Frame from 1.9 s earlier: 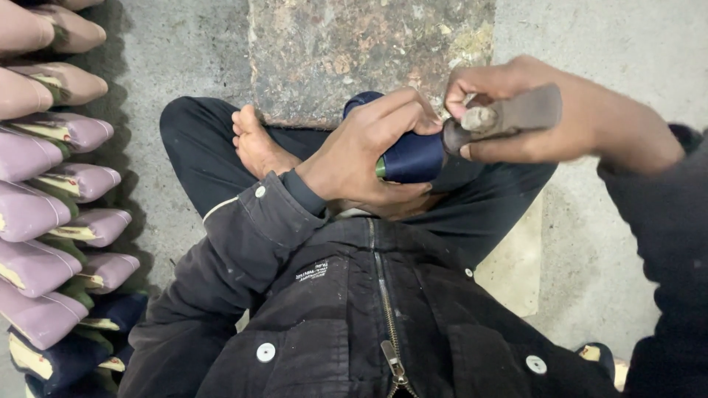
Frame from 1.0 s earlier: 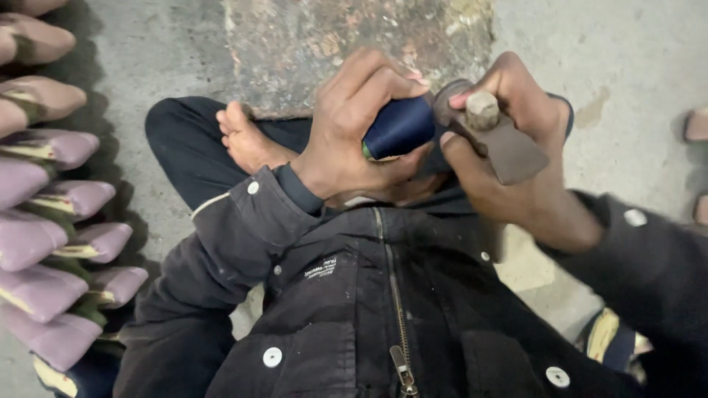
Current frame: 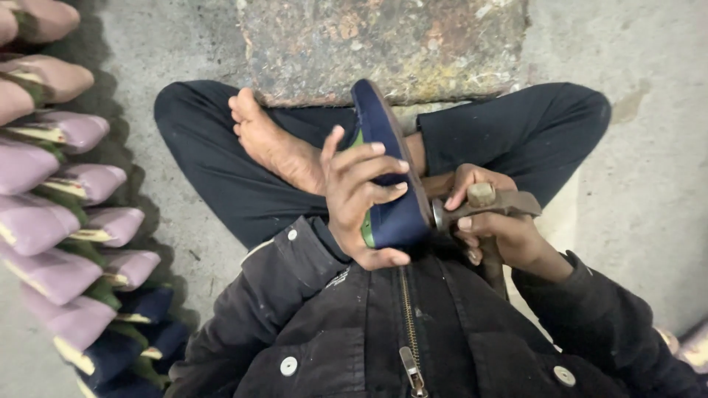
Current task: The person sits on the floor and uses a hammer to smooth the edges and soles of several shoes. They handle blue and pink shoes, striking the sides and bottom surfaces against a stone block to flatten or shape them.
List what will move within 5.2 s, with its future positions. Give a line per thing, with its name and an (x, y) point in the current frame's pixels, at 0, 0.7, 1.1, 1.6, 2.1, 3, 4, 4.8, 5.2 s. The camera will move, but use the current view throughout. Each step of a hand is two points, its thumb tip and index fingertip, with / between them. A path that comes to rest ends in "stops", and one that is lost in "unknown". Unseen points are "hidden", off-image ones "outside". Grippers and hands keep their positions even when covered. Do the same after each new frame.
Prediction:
hammer with wooden handle: (487, 216) (423, 190) (405, 130) (399, 139) (398, 112) (393, 146) (393, 143) (394, 45) (419, 100)
navy blue loafer on a green last: (387, 171) (371, 150) (377, 64) (379, 67) (371, 71) (362, 68) (364, 63) (363, 43) (386, 46)
left hand: (401, 259)/(404, 191) (377, 109)/(350, 77) (380, 2)/outside (382, 39)/outside (349, 93)/(337, 45) (376, 131)/(322, 75) (383, 128)/(329, 77) (392, 119)/(336, 68) (390, 118)/(352, 67)
right hand: (458, 220)/(457, 208) (400, 202)/(388, 185) (372, 102)/(400, 117) (369, 133)/(375, 131) (369, 111)/(373, 98) (370, 131)/(373, 129) (368, 130)/(371, 124) (358, 29)/(364, 24) (382, 83)/(390, 70)

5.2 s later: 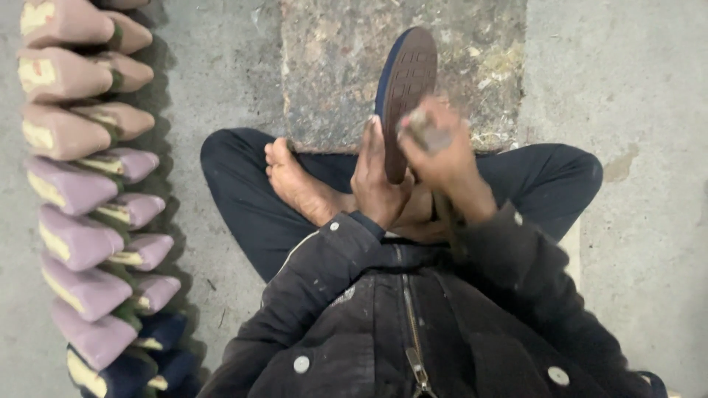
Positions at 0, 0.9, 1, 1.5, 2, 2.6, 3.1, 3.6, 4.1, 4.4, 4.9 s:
hammer with wooden handle: (431, 149) (397, 118) (407, 127) (410, 177) (409, 155) (407, 173) (425, 157) (415, 145) (428, 147) stops
navy blue loafer on a green last: (404, 105) (380, 94) (386, 98) (380, 99) (378, 86) (383, 90) (381, 77) (375, 94) (390, 142) (384, 150) (434, 46)
left hand: (405, 163)/(375, 120) (405, 156)/(351, 114) (406, 154)/(351, 112) (402, 161)/(356, 116) (399, 156)/(355, 109) (407, 149)/(360, 103) (404, 148)/(360, 86) (399, 159)/(337, 108) (395, 195)/(358, 135) (366, 120)/(354, 98) outside
right hand: (400, 134)/(407, 124) (375, 112)/(379, 104) (380, 120)/(384, 113) (391, 166)/(390, 160) (387, 140)/(384, 139) (385, 166)/(388, 164) (390, 154)/(396, 145) (395, 147)/(422, 109) (393, 129)/(418, 97) (392, 179)/(418, 122) (453, 123)/(452, 94)

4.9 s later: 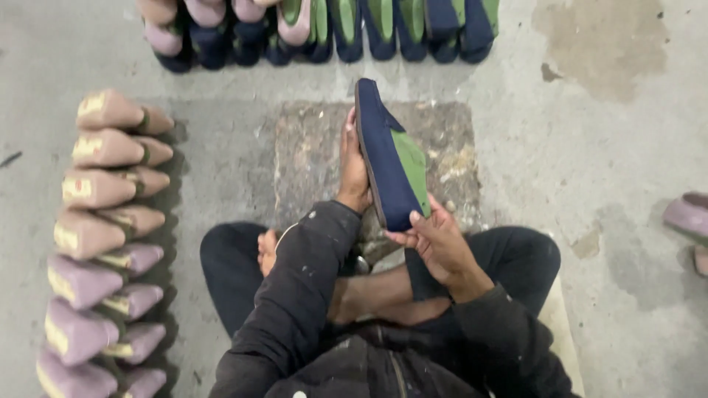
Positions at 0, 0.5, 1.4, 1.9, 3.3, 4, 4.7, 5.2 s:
hammer with wooden handle: (382, 252) (382, 252) (382, 252) (382, 252) (382, 252) (382, 252) (414, 257) (484, 317)
navy blue loafer on a green last: (391, 158) outside outside outside outside hidden hidden hidden
pink loafer on a green last: (688, 217) (688, 217) (688, 217) (688, 217) (682, 250) (375, 253) (330, 336) (341, 331)
left hand: (350, 123)/(353, 105) (412, 18)/outside (569, 153)/(586, 141) (613, 278)/(660, 267) (637, 271)/(656, 243) (351, 236)/(335, 188) (314, 294)/(329, 253) (319, 268)/(340, 246)
right hand: (413, 216)/(412, 191) (419, 33)/(428, 22) (545, 160)/(561, 149) (627, 280)/(647, 280) (698, 280)/(643, 228) (445, 270)/(400, 241) (443, 259)/(444, 249) (459, 351)/(444, 310)

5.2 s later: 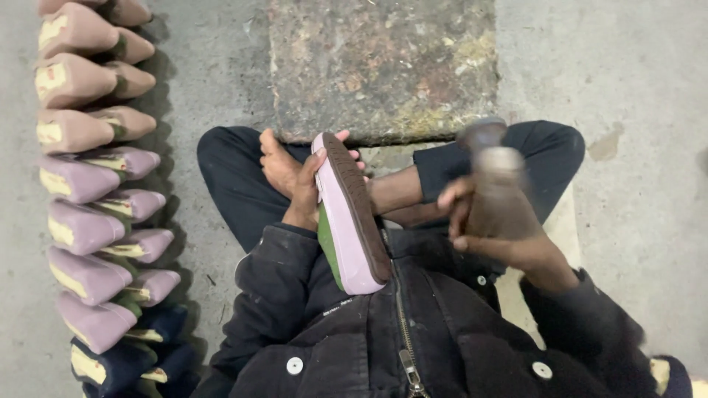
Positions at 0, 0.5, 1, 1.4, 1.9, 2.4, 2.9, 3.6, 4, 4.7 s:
hammer with wooden handle: (496, 182) (458, 192) (431, 220) (429, 216) (421, 202) (414, 169) (414, 146) (450, 100) (448, 118) (439, 190)
pink loafer on a green last: (348, 216) (363, 212) (370, 207) (370, 206) (369, 205) (372, 207) (375, 209) (365, 68) (340, 97) (342, 145)
left hand: (323, 151)/(344, 133) (355, 144)/(365, 151) (364, 142)/(364, 147) (366, 141)/(363, 146) (367, 142)/(362, 148) (351, 124)/(367, 148) (354, 117)/(367, 138) (389, 78)/(379, 11) (380, 113)/(344, 50) (384, 169)/(363, 142)
right hand: (470, 210)/(456, 167) (426, 206)/(413, 163) (411, 230)/(393, 202) (406, 222)/(392, 199) (396, 204)/(388, 191) (370, 140)/(369, 136) (352, 105)/(364, 114) (396, 31)/(380, 22) (388, 72)/(373, 68) (390, 155)/(377, 141)

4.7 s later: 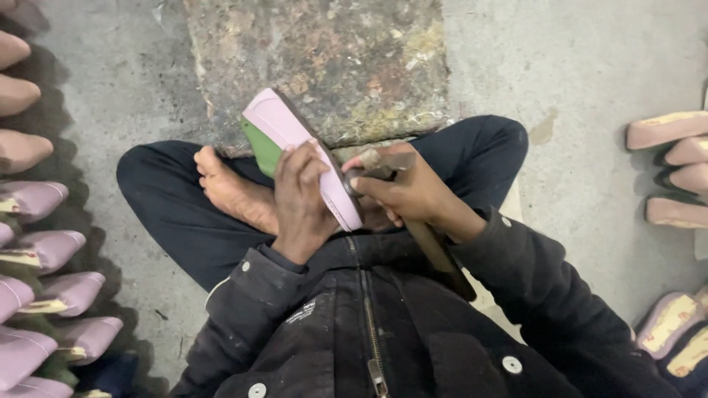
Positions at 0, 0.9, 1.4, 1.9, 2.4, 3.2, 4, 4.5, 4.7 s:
hammer with wooden handle: (412, 216) (357, 158) (330, 122) (314, 70) (351, 169) (344, 143) (456, 148) (446, 177) (453, 206)
pink loafer on a green last: (299, 157) (287, 157) (279, 153) (285, 156) (297, 164) (275, 99) (359, 168) (338, 180) (344, 180)
left hand: (348, 186)/(325, 163) (342, 189)/(339, 180) (321, 184)/(328, 177) (319, 188)/(330, 175) (271, 124)/(248, 117) (315, 113)/(273, 29) (405, 198)/(381, 154) (390, 226)/(361, 197) (396, 239)/(377, 210)
right hand: (359, 183)/(342, 165) (306, 129)/(308, 134) (274, 94)/(284, 92) (262, 79)/(272, 83) (317, 116)/(308, 120) (334, 79)/(323, 21) (422, 162)/(406, 134) (405, 189)/(391, 165) (416, 206)/(411, 175)

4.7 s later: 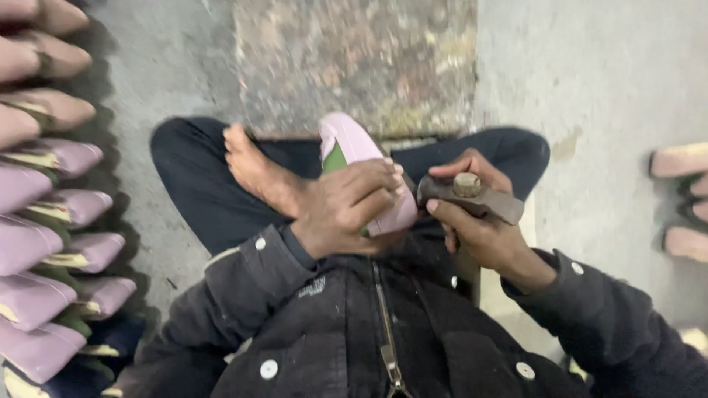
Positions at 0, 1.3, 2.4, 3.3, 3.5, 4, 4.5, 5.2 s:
hammer with wooden handle: (469, 210) (410, 203) (370, 156) hidden hidden hidden (381, 168) (381, 168)
pink loafer on a green last: (367, 175) (316, 164) (327, 161) (334, 66) (387, 14) (350, 51) outside outside
left hand: (412, 235)/(396, 207) (360, 265)/(388, 260) (374, 256)/(382, 257) (149, 101)/(158, 41) (309, 104)/(291, 101) outside outside outside
right hand: (433, 206)/(430, 177) (358, 169)/(354, 161) (327, 123)/(339, 126) (332, 159)/(338, 101) (322, 128)/(332, 77) (326, 131)/(363, 58) (355, 10)/outside outside

